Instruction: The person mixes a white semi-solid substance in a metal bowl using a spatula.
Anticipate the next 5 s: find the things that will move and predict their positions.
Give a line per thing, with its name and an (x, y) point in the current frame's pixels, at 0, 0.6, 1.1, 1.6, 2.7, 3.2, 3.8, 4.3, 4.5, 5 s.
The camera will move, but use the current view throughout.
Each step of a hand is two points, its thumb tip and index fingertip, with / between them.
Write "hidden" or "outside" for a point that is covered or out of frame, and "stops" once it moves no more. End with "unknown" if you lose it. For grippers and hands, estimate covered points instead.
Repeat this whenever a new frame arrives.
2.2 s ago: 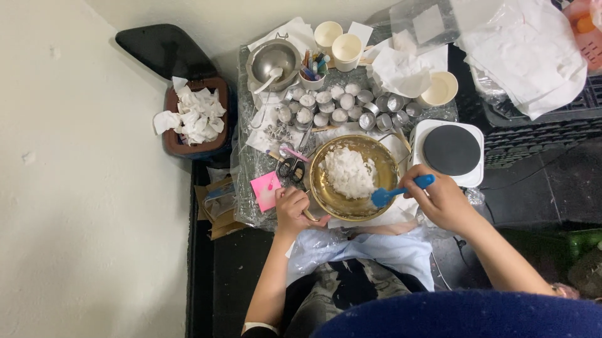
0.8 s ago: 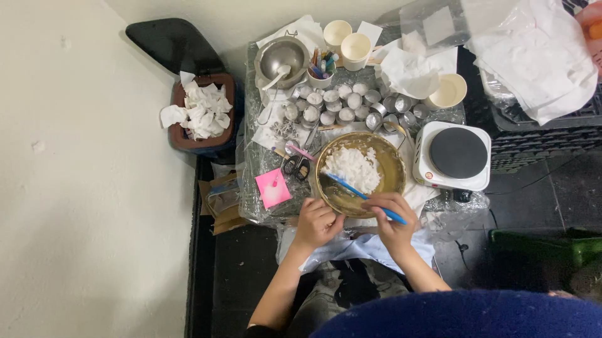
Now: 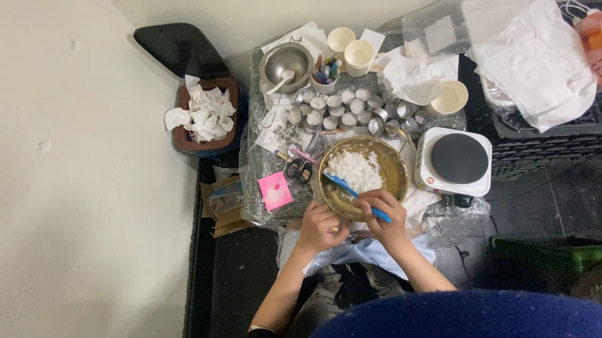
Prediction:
blue spatula: (357, 196) (377, 193) (357, 186) (389, 194) (418, 203) (406, 188) (401, 199) (395, 204) (399, 192) (389, 196)
right hand: (362, 201)/(359, 201) (388, 192)/(383, 196) (366, 191)/(363, 194) (402, 196)/(395, 201) (433, 199)/(425, 208) (424, 187)/(415, 188) (409, 216)/(409, 215) (412, 200)/(405, 204) (425, 191)/(417, 196) (397, 212)/(392, 204)

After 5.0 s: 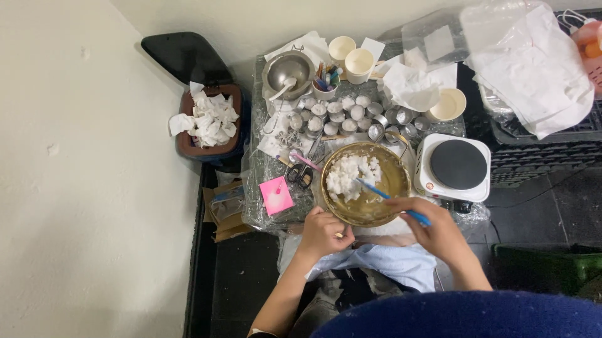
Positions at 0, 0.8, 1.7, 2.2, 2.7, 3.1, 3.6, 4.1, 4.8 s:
blue spatula: (391, 200) (386, 193) (381, 172) (362, 171) (365, 176) (374, 184) (407, 182) (374, 190) (404, 202)
right hand: (399, 216)/(394, 208) (400, 184)/(395, 193) (384, 164)/(386, 171) (365, 161)/(366, 169) (362, 171)/(367, 177) (372, 179)/(375, 184) (422, 170)/(413, 180) (385, 183)/(378, 190) (413, 190)/(404, 199)

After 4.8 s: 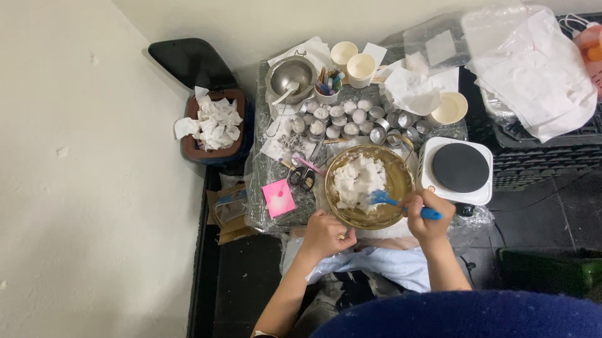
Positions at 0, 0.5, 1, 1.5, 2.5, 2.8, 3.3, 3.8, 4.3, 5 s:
blue spatula: (404, 206) (416, 212) (415, 194) (419, 192) (420, 185) (399, 200) (417, 192) (402, 223) (410, 204) (395, 224)
left hand: (352, 232)/(337, 240) (354, 228)/(340, 238) (360, 231)/(345, 241) (359, 231)/(345, 241) (357, 230)/(344, 240) (357, 231)/(343, 240) (358, 231)/(343, 241) (362, 230)/(348, 238) (360, 234)/(346, 244) (364, 237)/(350, 246)
right hand: (414, 194)/(405, 203) (430, 204)/(420, 213) (430, 195)/(422, 196) (435, 195)/(426, 196) (432, 189)/(424, 190) (407, 207)/(403, 207) (433, 178)/(425, 189) (418, 211)/(408, 221) (433, 200)/(414, 209) (413, 213)/(400, 229)

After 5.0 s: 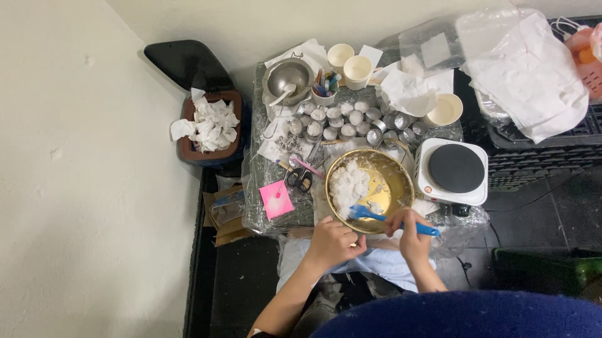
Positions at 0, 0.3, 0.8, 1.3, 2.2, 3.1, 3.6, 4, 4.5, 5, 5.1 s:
blue spatula: (393, 222) (398, 209) (381, 204) (405, 193) (416, 201) (414, 174) (384, 183) (388, 192) (434, 195) (409, 199) (410, 203)
gold metal bowl with handles: (370, 191) (372, 190) (368, 191) (361, 195) (354, 189) (355, 188) (356, 193) stops
white semi-solid lump: (349, 186) (352, 177) (351, 179) (346, 188) (346, 181) (344, 178) (337, 193) (339, 193) (356, 183) (338, 189) (339, 191)
left hand: (362, 235)/(348, 244) (364, 237)/(350, 245) (359, 237)/(345, 246) (340, 236)/(331, 239) (328, 226)/(320, 220) (303, 196)/(304, 187) (304, 193)/(306, 187) (311, 192)/(312, 185) (300, 195)/(300, 191) stops
right hand: (411, 211)/(398, 227) (423, 204)/(408, 211) (378, 204)/(377, 212) (418, 187)/(410, 199) (442, 201)/(429, 196) (430, 168)/(422, 171) (398, 170)/(388, 179) (402, 182)/(396, 188) (462, 194)/(447, 199) (421, 202)/(412, 205) (426, 197)/(414, 203)

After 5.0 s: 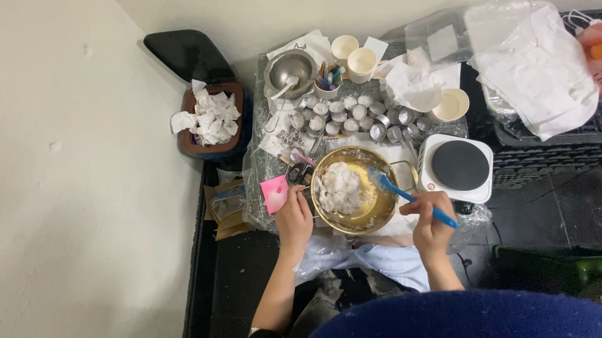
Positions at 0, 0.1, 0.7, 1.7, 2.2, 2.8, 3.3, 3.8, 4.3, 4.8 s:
blue spatula: (411, 199) (411, 202) (394, 194) (403, 211) (397, 201) (389, 215) (403, 204) (395, 199) (382, 225) (412, 213)
left hand: (300, 195)/(301, 189) (304, 195)/(305, 188) (311, 199)/(311, 190) (306, 191)/(307, 185) (305, 196)/(305, 188) (296, 194)/(298, 188) (314, 195)/(313, 186) (305, 194)/(306, 187) (295, 193)/(297, 188) (296, 191)/(297, 185)
right hand: (423, 202)/(413, 205) (428, 197)/(415, 203) (420, 193)/(407, 198) (420, 203)/(408, 211) (420, 199)/(407, 205) (393, 229)/(390, 227) (420, 202)/(406, 208) (419, 194)/(409, 201) (399, 247)/(395, 238) (426, 204)/(412, 214)

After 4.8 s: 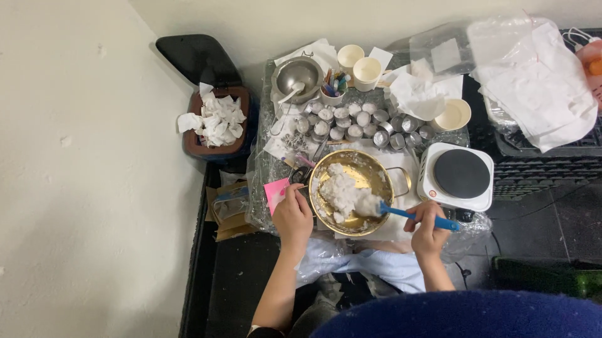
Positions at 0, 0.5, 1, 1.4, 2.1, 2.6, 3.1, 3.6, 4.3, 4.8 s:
blue spatula: (413, 216) (379, 213) (411, 209) (378, 216) (421, 200) (403, 202) (393, 192) (390, 199) (406, 209) (377, 219)
gold metal bowl with handles: (351, 192) (356, 192) (348, 192) (352, 193) (353, 192) (356, 192) (357, 192) (358, 193) (364, 192) (370, 192)
white semi-solid lump: (346, 193) (342, 188) (348, 184) (348, 188) (350, 188) (349, 189) (352, 188) (351, 190) (358, 188) (356, 187)
left hand: (299, 191)/(300, 186) (308, 196)/(309, 188) (295, 193)/(297, 188) (298, 194)/(300, 189) (300, 192)/(302, 188) (305, 200)/(305, 194) (308, 203)/(305, 198) (309, 204)/(306, 196) (317, 197)/(318, 191) (328, 201)/(328, 192)
right hand: (427, 207)/(413, 217) (395, 208)/(389, 213) (438, 210)/(424, 214) (381, 229)/(379, 229) (462, 208)/(446, 207) (426, 212)/(418, 210) (408, 214)/(406, 200) (407, 222)/(404, 210) (421, 223)/(419, 215) (393, 229)/(386, 228)

